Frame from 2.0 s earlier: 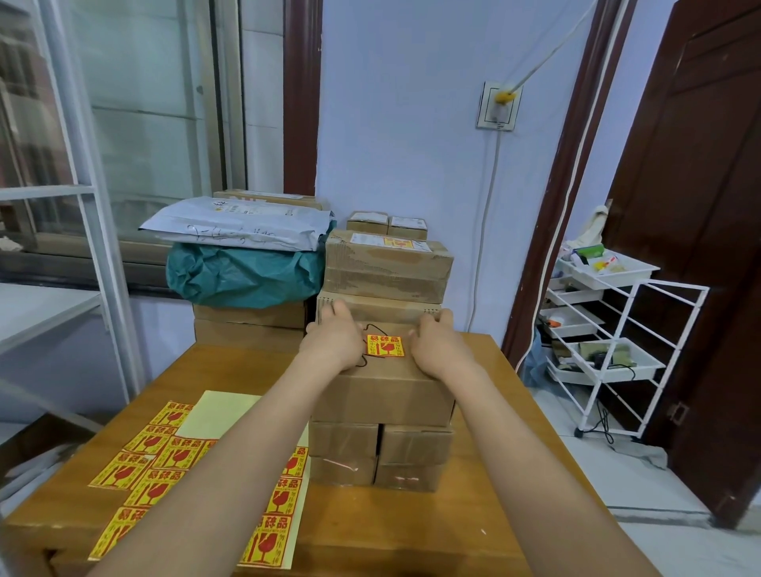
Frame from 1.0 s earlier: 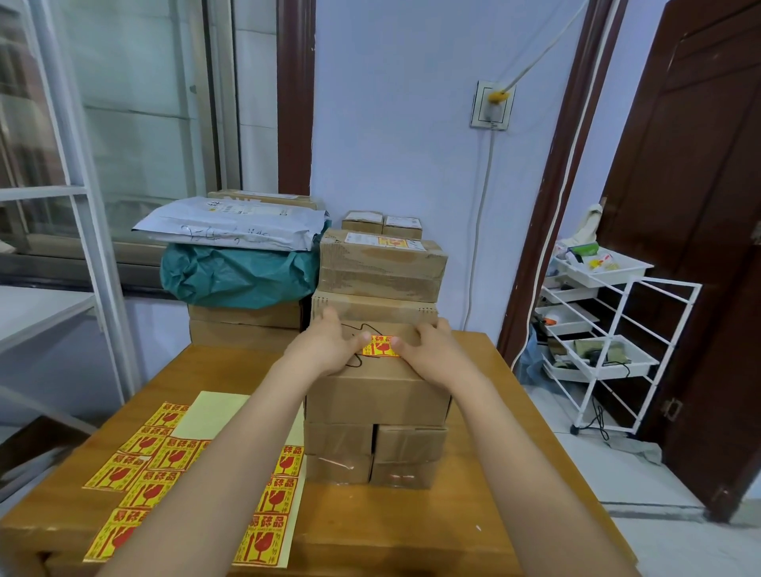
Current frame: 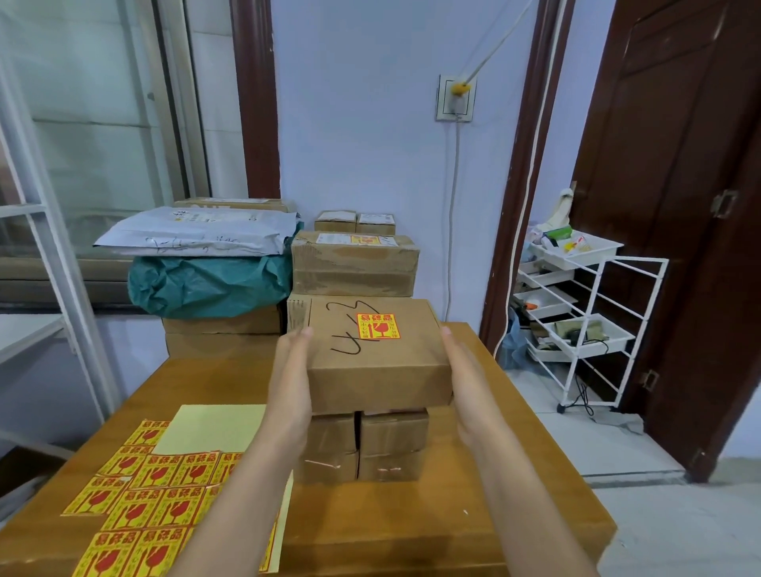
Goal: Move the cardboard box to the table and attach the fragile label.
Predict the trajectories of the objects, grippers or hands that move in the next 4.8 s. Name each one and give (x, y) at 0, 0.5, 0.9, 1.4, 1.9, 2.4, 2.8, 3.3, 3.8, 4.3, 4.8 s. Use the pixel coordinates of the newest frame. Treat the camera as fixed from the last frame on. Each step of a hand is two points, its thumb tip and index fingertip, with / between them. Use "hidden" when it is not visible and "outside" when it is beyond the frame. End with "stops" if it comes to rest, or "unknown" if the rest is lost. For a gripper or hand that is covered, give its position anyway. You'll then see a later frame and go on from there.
cardboard box marked 4-3: (376, 349) (494, 347) (542, 381) (522, 386) (477, 367) (463, 341) (451, 328) (437, 315) stops
left hand: (303, 327)/(311, 322) (440, 334)/(433, 310) (493, 363)/(484, 347) (471, 367)/(471, 368) (459, 367)/(441, 365) (455, 349)/(420, 348) (439, 331)/(411, 333) (431, 327)/(400, 323) (429, 331)/(404, 325) (447, 345)/(438, 335) (488, 373)/(477, 353)
right hand: (441, 327)/(431, 325) (558, 344)/(543, 332) (600, 381)/(588, 367) (570, 387)/(567, 372) (520, 368)/(509, 357) (499, 347)/(500, 343) (482, 334)/(481, 327) (464, 318)/(469, 318) (461, 326)/(462, 315) (473, 337)/(472, 331) (501, 368)/(491, 361)

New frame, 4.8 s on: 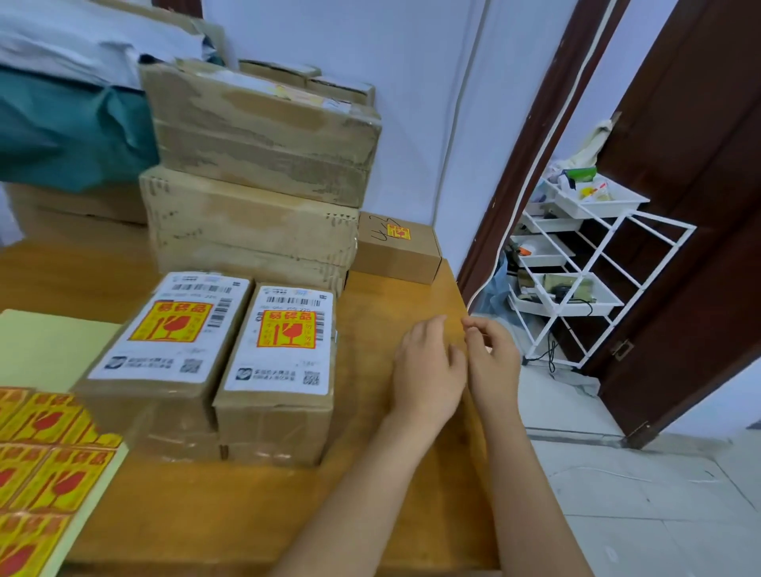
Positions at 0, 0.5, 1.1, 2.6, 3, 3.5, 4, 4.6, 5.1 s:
pair of small labeled boxes: (226, 351) (226, 351) (254, 345) (501, 304) (481, 262) (445, 239) (429, 222) (413, 214) (407, 204)
left hand: (451, 337)/(444, 306) (323, 271)/(333, 234) (133, 295)/(157, 336) (448, 255)/(420, 268) (437, 224)/(417, 236) (409, 202)/(396, 215) (382, 201)/(388, 207) (392, 217)/(367, 204) (398, 217)/(370, 199)
right hand: (471, 331)/(459, 320) (399, 301)/(381, 297) (318, 337)/(305, 344) (567, 299)/(565, 299) (529, 258)/(530, 256) (487, 240)/(483, 233) (463, 226)/(464, 224) (458, 238)/(462, 235) (428, 242)/(451, 226)

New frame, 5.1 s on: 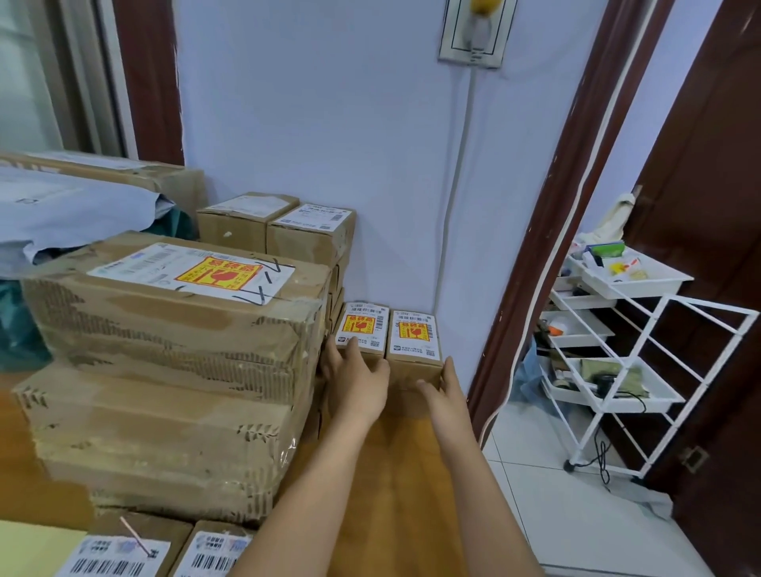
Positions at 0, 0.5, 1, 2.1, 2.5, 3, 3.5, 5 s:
pair of small labeled boxes: (388, 339) (376, 377) stops
pair of small labeled boxes: (172, 550) (172, 550) (172, 550) outside outside outside (429, 558) (406, 326)
left hand: (377, 354)/(348, 330) (406, 439)/(404, 421) outside/(194, 574) outside outside outside (345, 505)/(333, 484) (368, 325)/(350, 317)
right hand: (416, 382)/(446, 356) (440, 421)/(429, 415) (335, 568)/(312, 572) outside outside outside outside/(512, 557) (457, 324)/(450, 318)

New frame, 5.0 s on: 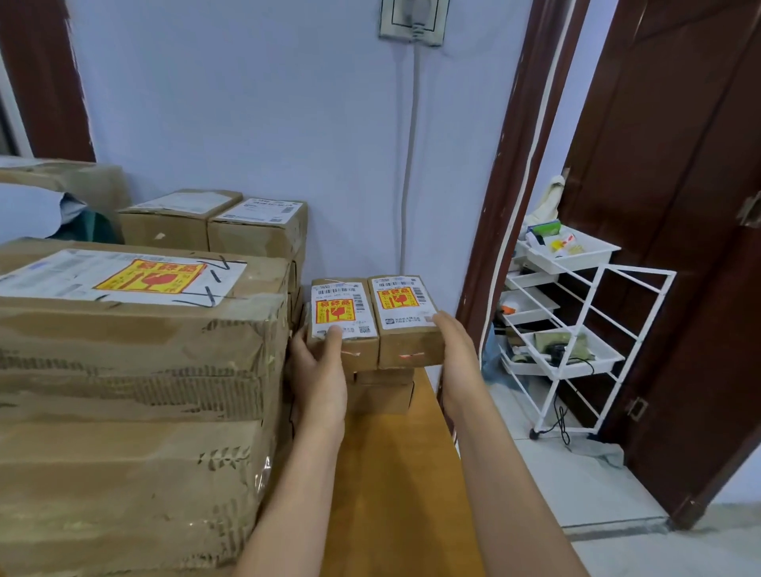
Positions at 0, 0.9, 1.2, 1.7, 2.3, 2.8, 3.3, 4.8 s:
pair of small labeled boxes: (375, 319) (358, 311) (356, 309) (347, 323) stops
long taped box with white shipping label: (143, 327) (143, 327) (143, 327) (143, 327) (143, 327) (143, 327) (129, 333) outside
left hand: (334, 322)/(314, 316) (349, 338)/(297, 319) (364, 349)/(323, 319) (371, 415)/(356, 375) outside outside outside (333, 574)/(329, 531)
right hand: (428, 310)/(419, 305) (405, 353)/(422, 322) (380, 361)/(398, 310) (399, 388)/(407, 345) (295, 522)/(291, 463) (216, 396)/(301, 312) (229, 316)/(283, 296) outside/(602, 576)

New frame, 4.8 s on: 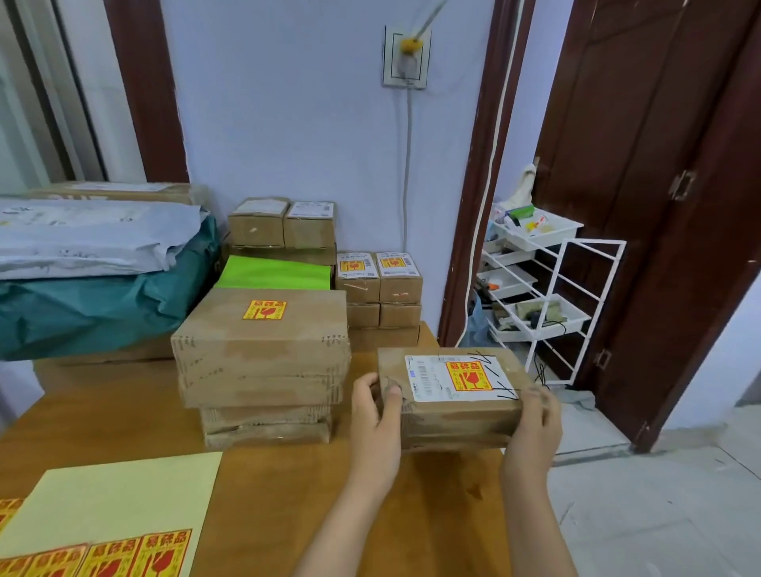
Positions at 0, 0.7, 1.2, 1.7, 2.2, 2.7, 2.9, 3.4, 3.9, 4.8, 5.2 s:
long taped box with white shipping label: (454, 396) (415, 368) (400, 347) (401, 341) (398, 340) (400, 338) (399, 339) (384, 381) stops
large cardboard box with fragile sticker: (264, 345) (264, 345) (264, 345) (264, 345) (264, 345) (264, 345) (264, 345) (264, 345) (264, 345) (264, 347) (321, 326)
left hand: (394, 383)/(387, 371) (379, 372)/(362, 357) (366, 350)/(340, 351) (367, 359)/(346, 347) (365, 358)/(341, 345) (368, 361)/(346, 346) (365, 362)/(340, 348) (371, 383)/(344, 362) (391, 421)/(395, 419) (172, 316)/(190, 335) (233, 301)/(228, 329)
right hand: (530, 389)/(525, 381) (468, 363)/(462, 360) (448, 343)/(444, 341) (446, 345)/(446, 339) (444, 347)/(440, 343) (449, 346)/(446, 341) (446, 347)/(442, 342) (456, 363)/(459, 358) (430, 395)/(419, 394) (337, 310)/(327, 314) (401, 298)/(400, 297)

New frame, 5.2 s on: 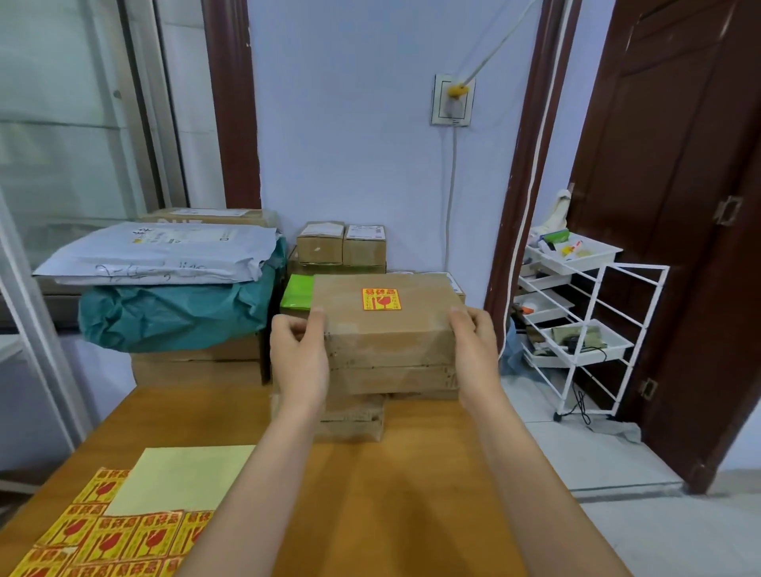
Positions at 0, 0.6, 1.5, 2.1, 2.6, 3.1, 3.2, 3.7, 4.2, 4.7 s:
large cardboard box with fragile sticker: (386, 330) (474, 336) (448, 329) (451, 331) (451, 331) (451, 331) (451, 331) (451, 331) (451, 331) hidden
flat taped box with fragile sticker: (345, 418) (345, 418) (345, 418) (345, 418) (329, 392) (332, 382) (334, 378) (342, 376) (370, 364) (422, 314)
left hand: (317, 306)/(312, 329) (421, 322)/(416, 324) (407, 319)/(394, 315) (342, 350)/(346, 349) (283, 375)/(268, 375) (278, 365)/(268, 362) (276, 363)/(276, 359) (283, 363)/(281, 378) (305, 342)/(299, 346) (345, 294)/(333, 298)
right hand: (455, 308)/(453, 307) (540, 327)/(538, 323) (500, 319)/(498, 315) (462, 374)/(450, 373) (383, 382)/(384, 378) (385, 374)/(384, 371) (387, 370)/(387, 369) (400, 362)/(403, 349) (429, 348)/(428, 339) (491, 300)/(486, 284)

